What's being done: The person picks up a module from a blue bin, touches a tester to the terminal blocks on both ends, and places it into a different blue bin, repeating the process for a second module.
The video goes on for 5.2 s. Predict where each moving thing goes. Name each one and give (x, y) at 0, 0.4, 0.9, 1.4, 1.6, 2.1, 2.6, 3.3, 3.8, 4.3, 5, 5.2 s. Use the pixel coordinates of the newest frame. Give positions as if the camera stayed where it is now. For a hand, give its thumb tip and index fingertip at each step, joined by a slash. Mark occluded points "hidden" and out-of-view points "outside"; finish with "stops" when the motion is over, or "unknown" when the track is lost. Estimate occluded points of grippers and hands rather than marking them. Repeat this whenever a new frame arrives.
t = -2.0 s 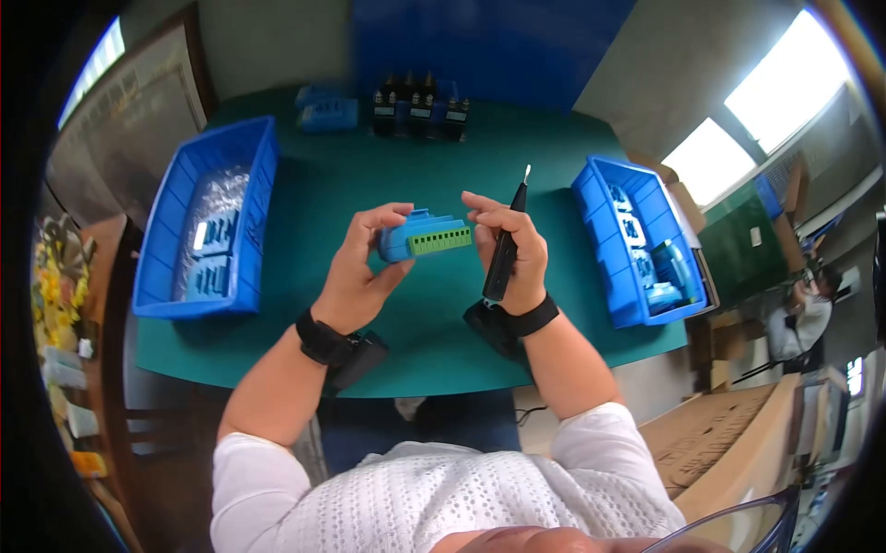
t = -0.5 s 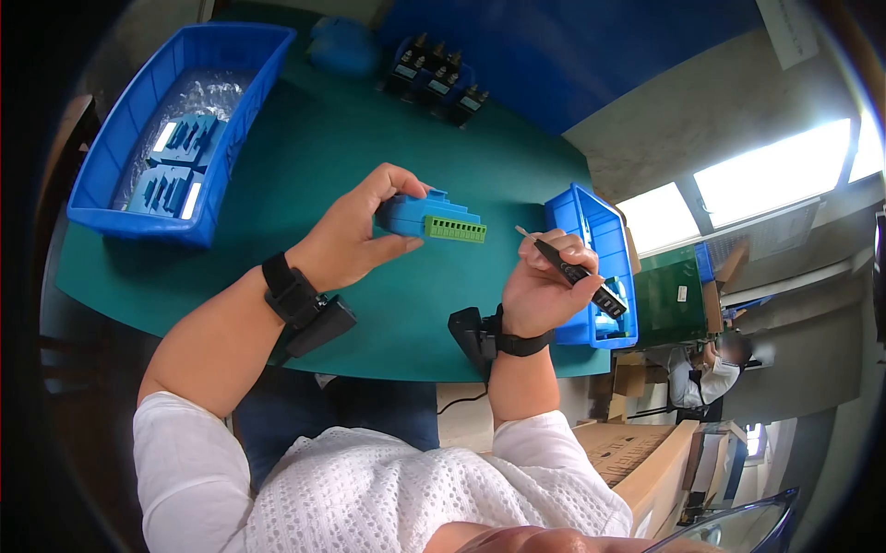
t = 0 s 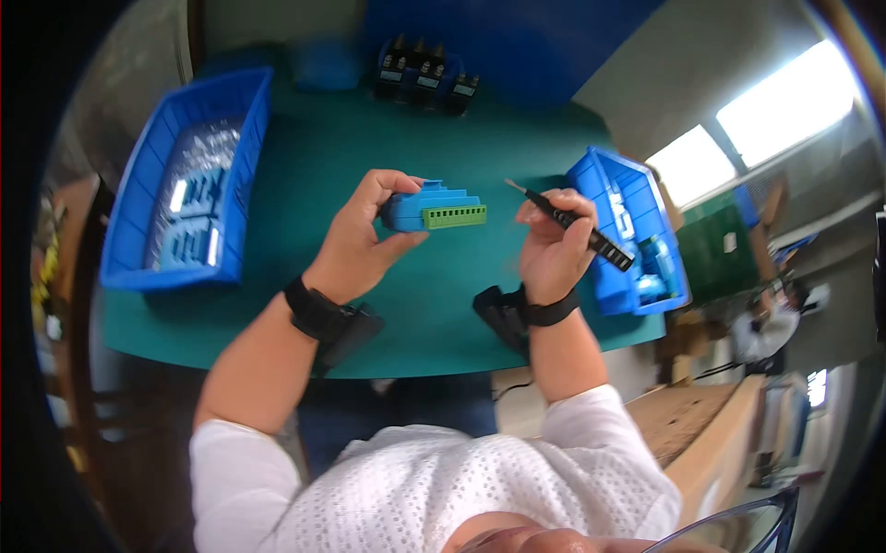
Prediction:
blue module with green terminal blocks: (433, 207) (443, 217) (435, 207) (412, 185) (409, 185) (442, 228) (440, 241) (507, 187) (505, 192) (502, 195) stops
black tester pen: (573, 225) (580, 234) (589, 234) (543, 215) (534, 212) (508, 218) (492, 257) (539, 217) (538, 221) stops
left hand: (416, 238)/(412, 191) (431, 245)/(421, 191) (427, 234)/(412, 183) (405, 200)/(389, 159) (402, 193)/(391, 162) (431, 228)/(431, 191) (426, 248)/(430, 194) unknown
right hand: (589, 227)/(554, 202) (587, 227)/(553, 213) (589, 225)/(563, 211) (519, 193)/(517, 176) (516, 187)/(513, 174) (472, 223)/(476, 196) (449, 270)/(463, 226) (509, 204)/(519, 181) (506, 209)/(515, 186) stops

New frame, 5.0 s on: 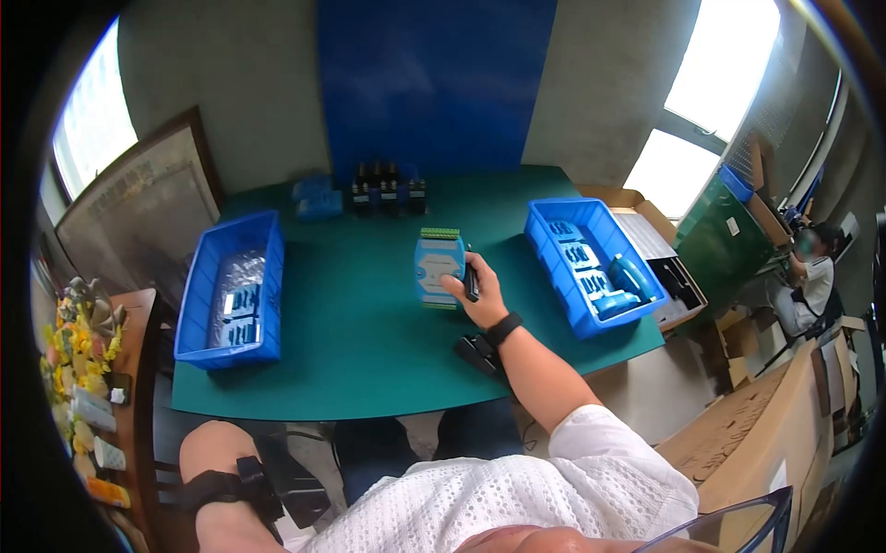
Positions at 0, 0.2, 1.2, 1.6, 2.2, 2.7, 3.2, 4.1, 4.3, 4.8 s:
blue module with green terminal blocks: (439, 268) (439, 269) (440, 269) (440, 268) (439, 269) (440, 268) (440, 267) (442, 264) (437, 268) (414, 284)
black tester pen: (472, 281) (471, 281) (470, 279) (470, 280) (470, 280) (470, 278) (470, 278) (473, 279) (470, 281) (455, 287)

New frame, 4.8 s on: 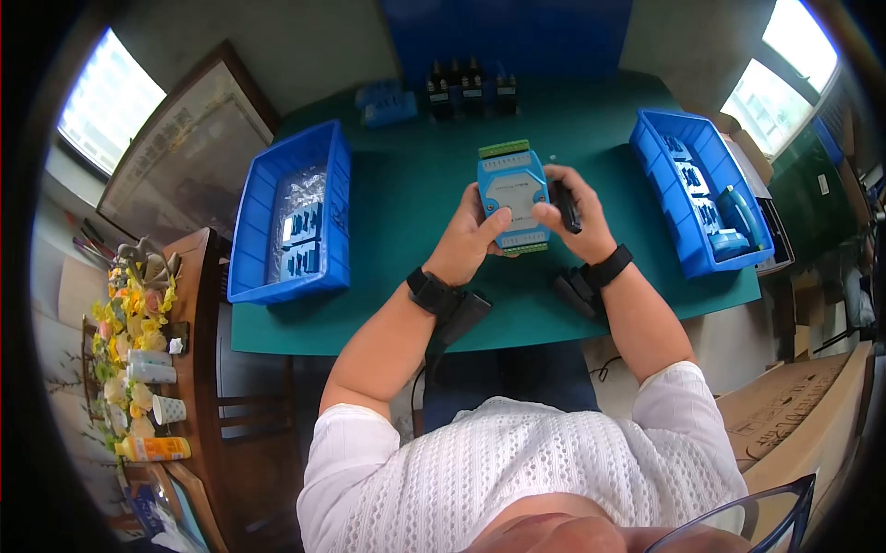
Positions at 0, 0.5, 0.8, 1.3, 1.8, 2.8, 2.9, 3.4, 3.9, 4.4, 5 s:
blue module with green terminal blocks: (514, 196) (496, 199) (506, 208) (512, 213) stops
black tester pen: (565, 203) (621, 156) (611, 171) (602, 168) (600, 173) (597, 179) (595, 181) (590, 185) stops
right hand: (538, 199)/(543, 177) (617, 139)/(589, 131) (601, 160)/(593, 154) (588, 161)/(589, 157) (577, 169)/(585, 163) (571, 176)/(579, 167) (569, 179)/(577, 167) (554, 186)/(568, 171) (554, 188)/(565, 175) stops

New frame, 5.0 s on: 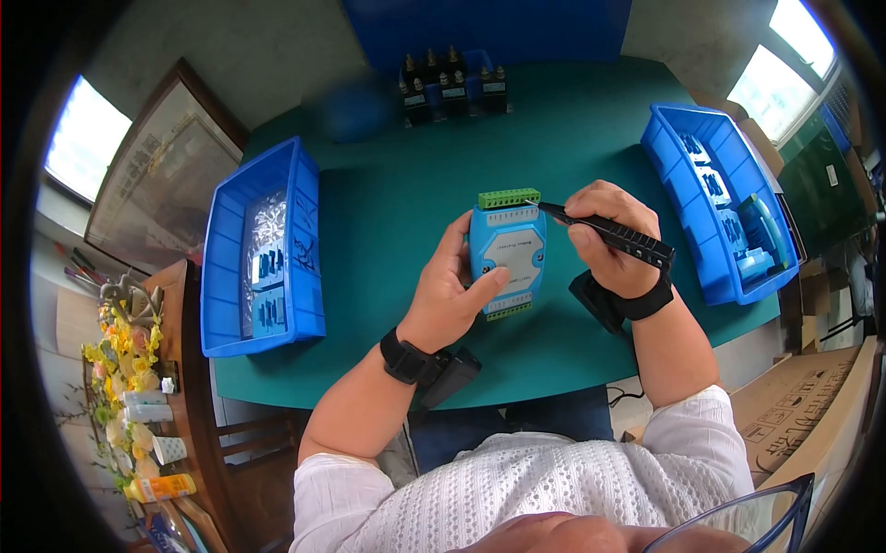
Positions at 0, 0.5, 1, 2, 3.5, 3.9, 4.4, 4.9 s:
blue module with green terminal blocks: (508, 253) (510, 254) (513, 255) (515, 257) (508, 241) (492, 228) stops
black tester pen: (606, 232) (607, 235) (613, 239) (604, 246) (619, 252) (642, 214) (641, 220) (638, 227)
left hand: (506, 271)/(483, 210) (509, 276)/(484, 211) (510, 276)/(485, 211) (510, 279)/(493, 215) (503, 274)/(488, 219) (482, 259)/(477, 218) stops
right hand: (561, 231)/(572, 212) (561, 234)/(571, 213) (556, 253)/(581, 215) (550, 256)/(572, 225) (591, 271)/(592, 229) (652, 205)/(612, 199) (637, 221)/(607, 205) (626, 222)/(603, 211)

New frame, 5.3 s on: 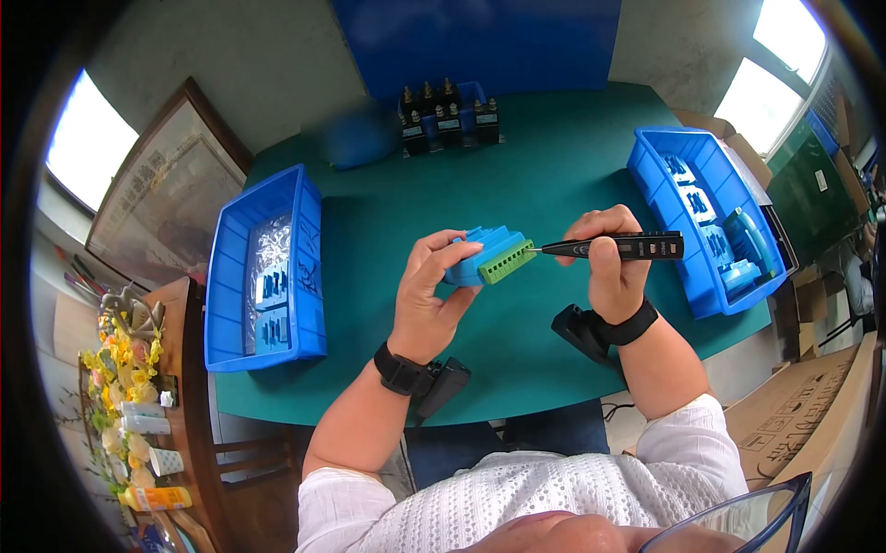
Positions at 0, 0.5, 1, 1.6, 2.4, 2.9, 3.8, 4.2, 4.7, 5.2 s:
blue module with green terminal blocks: (490, 256) (490, 256) (491, 258) (492, 259) (492, 258) (492, 260) (492, 259) (459, 243) stops
black tester pen: (611, 247) (606, 250) (605, 255) (602, 263) (603, 270) (594, 274) (592, 271) (604, 205) (576, 255) (570, 260)
right hand: (597, 243)/(582, 237) (592, 247)/(578, 239) (590, 253)/(577, 244) (579, 265)/(571, 253) (571, 279)/(570, 255) (568, 285)/(565, 259) (577, 280)/(567, 252) (602, 193)/(586, 186) (577, 262)/(569, 235) (554, 272)/(556, 243)

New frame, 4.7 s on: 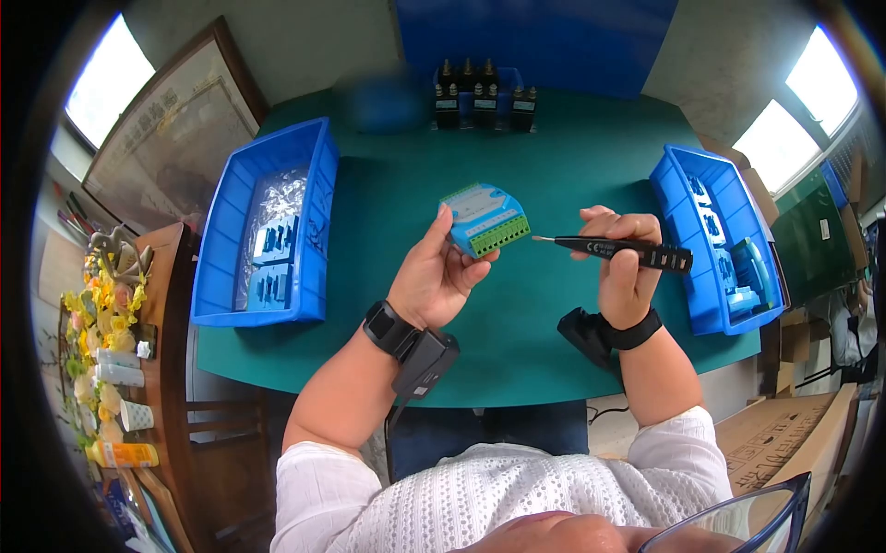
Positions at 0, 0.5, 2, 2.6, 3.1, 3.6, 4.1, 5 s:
black tester pen: (617, 250) (611, 255) (600, 262) (598, 264) (593, 265) (591, 268) (588, 271) (585, 278)
right hand: (621, 257)/(611, 230) (596, 263)/(597, 236) (580, 272)/(580, 243) (573, 273)/(576, 245) (569, 277)/(573, 248) (566, 281)/(568, 251) (563, 285)/(565, 256) (558, 295)/(563, 265)

